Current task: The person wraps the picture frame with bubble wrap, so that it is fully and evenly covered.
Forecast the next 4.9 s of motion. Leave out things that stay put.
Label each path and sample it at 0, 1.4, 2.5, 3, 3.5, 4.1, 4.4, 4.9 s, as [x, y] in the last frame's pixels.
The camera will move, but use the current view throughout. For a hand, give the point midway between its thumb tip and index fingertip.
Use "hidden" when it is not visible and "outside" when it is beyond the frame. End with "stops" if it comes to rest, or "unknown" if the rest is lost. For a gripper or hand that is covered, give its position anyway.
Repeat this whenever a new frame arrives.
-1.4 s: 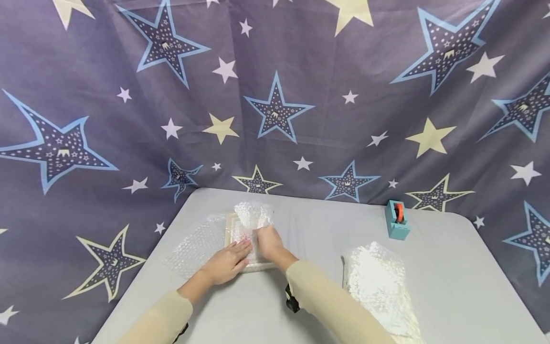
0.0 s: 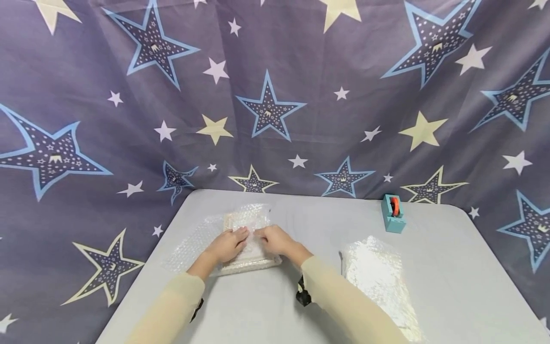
left hand: [241, 236] [242, 238] [197, 232] [171, 248] [171, 247] [174, 245] [184, 236] [218, 221]

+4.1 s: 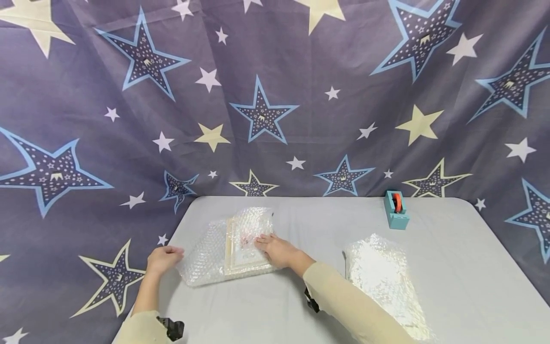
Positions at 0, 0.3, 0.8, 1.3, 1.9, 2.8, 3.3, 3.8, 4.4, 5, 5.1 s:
clear bubble wrap sheet: [232, 247] [234, 247] [243, 244] [250, 243] stops
left hand: [177, 252] [186, 243] [218, 226] [243, 232] [253, 242] [247, 243] [247, 244] [237, 239] [230, 248] stops

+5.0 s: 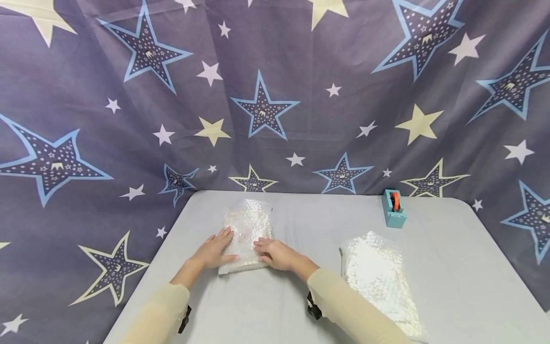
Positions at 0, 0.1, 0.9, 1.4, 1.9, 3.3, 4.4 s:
left hand: [230, 242] [230, 242] [245, 240] [248, 240] [245, 241] stops
right hand: [251, 253] [251, 252] [252, 253] [252, 253] [282, 236] [399, 213] [394, 213]

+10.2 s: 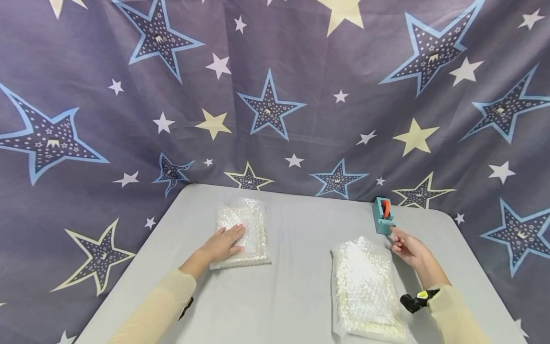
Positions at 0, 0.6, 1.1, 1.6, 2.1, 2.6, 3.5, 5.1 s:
right hand: [383, 227] [382, 235] [383, 238] [388, 236] [384, 238] stops

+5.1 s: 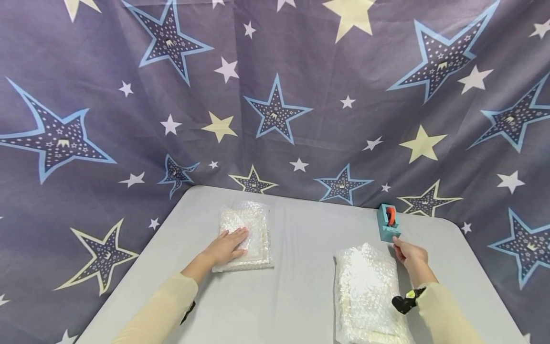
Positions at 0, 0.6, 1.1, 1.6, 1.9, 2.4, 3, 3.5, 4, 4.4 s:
strip of clear tape: [393, 235] [392, 235] [391, 236] [379, 231] [361, 221] [324, 221] [284, 224] [255, 224] [244, 230] [246, 231]
right hand: [388, 241] [394, 242] [384, 240] [371, 231] [356, 221] [322, 220] [281, 224] [253, 224] [243, 235] [244, 235]

